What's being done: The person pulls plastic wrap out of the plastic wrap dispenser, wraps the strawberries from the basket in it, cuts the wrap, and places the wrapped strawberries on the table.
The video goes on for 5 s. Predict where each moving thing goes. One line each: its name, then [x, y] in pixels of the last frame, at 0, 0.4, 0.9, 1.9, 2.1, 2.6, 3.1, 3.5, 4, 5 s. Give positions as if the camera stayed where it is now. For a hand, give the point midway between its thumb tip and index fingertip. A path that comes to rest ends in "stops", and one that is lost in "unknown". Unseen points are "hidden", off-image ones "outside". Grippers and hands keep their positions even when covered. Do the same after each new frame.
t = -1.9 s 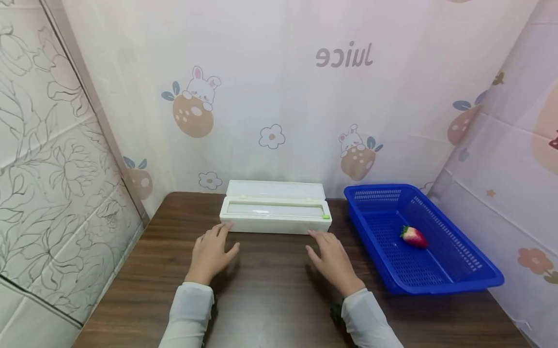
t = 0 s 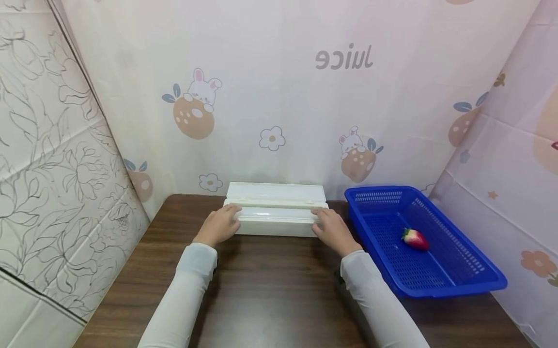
left hand: [247, 215] [248, 217] [246, 215] [246, 214] [246, 212] [245, 211] [245, 211] [247, 213] [247, 209] [244, 203]
right hand: [322, 218] [321, 219] [322, 219] [323, 218] [324, 217] [325, 216] [324, 217] [323, 216] [323, 212] [326, 207]

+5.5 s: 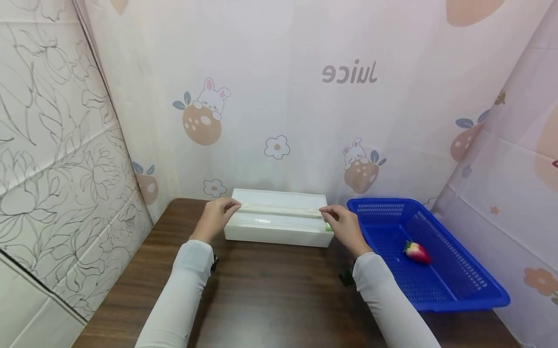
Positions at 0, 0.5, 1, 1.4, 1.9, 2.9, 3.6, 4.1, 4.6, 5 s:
clear plastic wrap sheet: [280, 215] [280, 213] [280, 210] [280, 209] [280, 208] [281, 206] stops
left hand: [247, 207] [245, 202] [245, 199] [244, 197] [243, 195] [242, 190] [241, 187] [240, 185] [239, 183] [238, 180]
right hand: [330, 212] [332, 207] [334, 204] [335, 202] [336, 201] [340, 197] [342, 194] [344, 193] stops

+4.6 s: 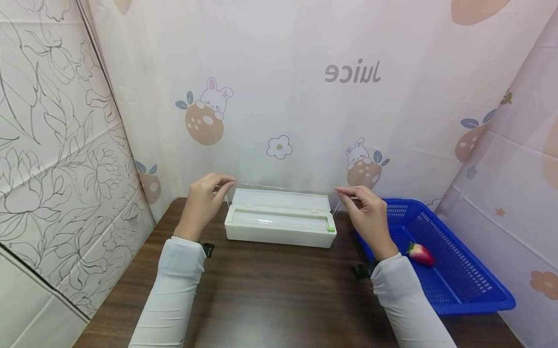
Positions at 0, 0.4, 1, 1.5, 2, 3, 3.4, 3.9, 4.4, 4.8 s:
left hand: [241, 183] [239, 180] [239, 177] [238, 176] [236, 174] [235, 173] [235, 172] [233, 173] [233, 175] [232, 183]
right hand: [348, 192] [350, 191] [352, 188] [354, 187] [357, 185] [358, 185] [360, 184] [361, 184] [364, 187] [367, 190]

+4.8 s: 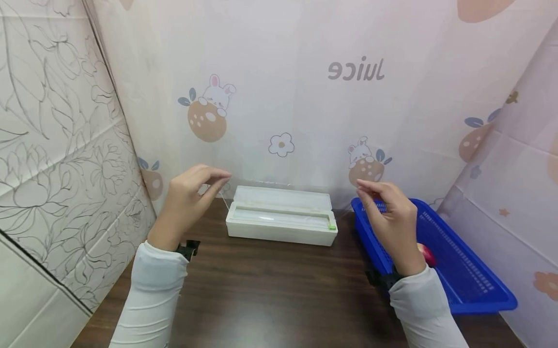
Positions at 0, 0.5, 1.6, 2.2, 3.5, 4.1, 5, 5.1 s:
clear plastic wrap sheet: [288, 198] [286, 203] [285, 203] [285, 206] [284, 226] [282, 232] [282, 245] [282, 245]
left hand: [235, 179] [231, 187] [225, 186] [223, 190] [224, 220] [224, 226] [232, 247] [232, 248]
right hand: [370, 188] [370, 193] [370, 198] [370, 202] [370, 232] [363, 240] unknown

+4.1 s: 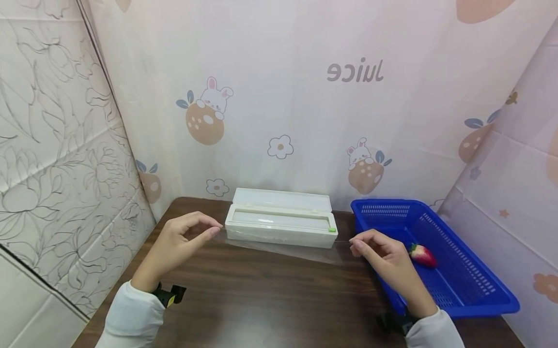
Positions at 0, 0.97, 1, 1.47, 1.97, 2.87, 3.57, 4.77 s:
clear plastic wrap sheet: [283, 238] [283, 250] [283, 250] [282, 255] [282, 265] [280, 274] [279, 278] [280, 281]
left hand: [225, 233] [233, 253] [233, 254] [233, 262] [235, 289] [234, 304] [231, 313] [240, 290]

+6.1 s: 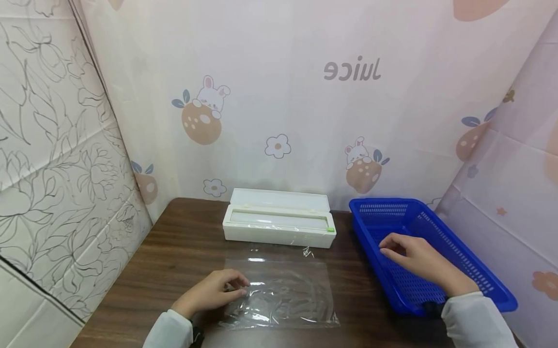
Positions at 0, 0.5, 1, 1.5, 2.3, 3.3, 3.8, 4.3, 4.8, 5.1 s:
red strawberry: [420, 255] [420, 255] [420, 255] [420, 255] [418, 251] [418, 253] [418, 250] [418, 243] [411, 236] [406, 232]
left hand: [255, 292] [257, 294] [259, 295] [260, 295] [253, 284] [246, 280] [241, 278] [237, 277] [230, 274] [226, 271]
right hand: [390, 253] [405, 242] [410, 241] [421, 243] [425, 254] [428, 258] [427, 257] [428, 249] [420, 239] [413, 235]

